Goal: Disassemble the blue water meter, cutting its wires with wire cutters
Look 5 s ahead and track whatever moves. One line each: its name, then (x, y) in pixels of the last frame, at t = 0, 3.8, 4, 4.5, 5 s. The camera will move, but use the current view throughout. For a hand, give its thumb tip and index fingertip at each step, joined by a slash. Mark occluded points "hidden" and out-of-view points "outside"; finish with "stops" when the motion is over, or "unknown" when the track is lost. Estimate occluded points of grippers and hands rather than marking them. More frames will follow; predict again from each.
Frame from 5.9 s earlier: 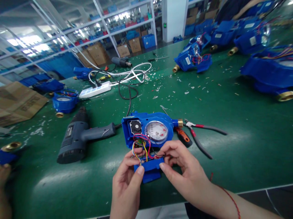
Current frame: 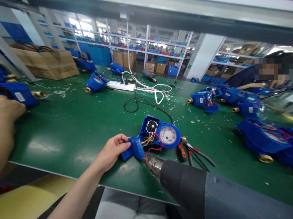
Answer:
small blue wired module of the water meter: (134, 149) (132, 148) (133, 148) (132, 150) (139, 157)
left hand: (135, 143)/(128, 141) (127, 141)/(128, 138) (128, 142)/(128, 139) (129, 142)/(128, 141) (137, 154)/(135, 145)

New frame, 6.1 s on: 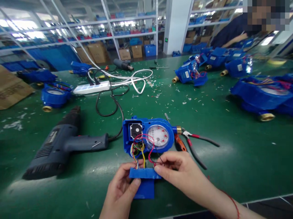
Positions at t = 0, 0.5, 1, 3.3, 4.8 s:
small blue wired module of the water meter: (145, 180) (138, 182) (140, 180) hidden (160, 172)
red and black wire cutters: (194, 141) (194, 141) (194, 141) (194, 141) (196, 174)
right hand: (153, 167)/(155, 171) (141, 163)/(141, 170) (140, 158)/(140, 169) (191, 155)/(196, 131) (209, 183)/(189, 158)

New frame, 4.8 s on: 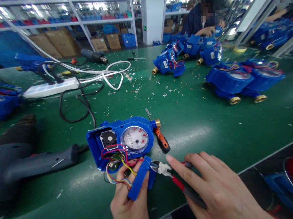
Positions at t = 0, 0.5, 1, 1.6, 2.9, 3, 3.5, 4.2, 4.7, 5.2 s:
red and black wire cutters: (176, 173) (175, 169) (173, 168) (179, 165) (172, 173) (172, 173) (177, 169) (172, 173) (173, 168) (171, 170)
left hand: (144, 169)/(136, 163) (144, 170)/(137, 164) (144, 173)/(138, 167) (142, 172)/(136, 168) (144, 173)/(139, 168) (144, 173)/(139, 167) (141, 171)/(139, 166) (143, 172)/(140, 166) (141, 175)/(138, 170) (142, 174)/(139, 169)
right hand: (190, 179)/(169, 157) (192, 177)/(164, 158) (185, 171)/(165, 159) (193, 166)/(171, 153) (189, 186)/(165, 162) (189, 185)/(166, 162) (194, 174)/(170, 154) (191, 185)/(165, 162) (191, 175)/(166, 157) (191, 176)/(164, 158)

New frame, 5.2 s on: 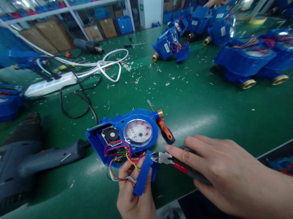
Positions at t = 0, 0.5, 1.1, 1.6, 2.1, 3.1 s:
red and black wire cutters: (177, 162) (176, 161) (174, 161) (179, 157) (174, 158) (193, 146)
right hand: (197, 168)/(168, 151) (196, 170)/(167, 152) (193, 162)/(167, 152) (198, 158)/(170, 146) (190, 157)/(166, 147) (205, 151)/(181, 133)

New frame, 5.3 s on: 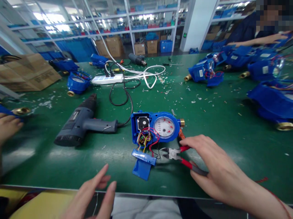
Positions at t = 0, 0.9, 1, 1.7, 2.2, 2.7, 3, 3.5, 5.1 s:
small blue wired module of the water meter: (143, 164) (138, 161) (138, 162) (138, 160) stops
red and black wire cutters: (183, 156) (168, 168) (168, 168) (166, 167) (162, 166) (163, 167) (164, 167) (163, 167) (157, 187)
left hand: (113, 181)/(104, 164) (146, 167)/(134, 146) (146, 167)/(134, 146) (144, 166)/(132, 145) stops
right hand: (195, 160)/(181, 145) (181, 173)/(154, 157) (181, 172)/(155, 156) (176, 166)/(156, 154) (175, 167)/(155, 156) (177, 169)/(156, 157) (177, 168)/(157, 157) (174, 168)/(155, 157) (164, 182)/(150, 172)

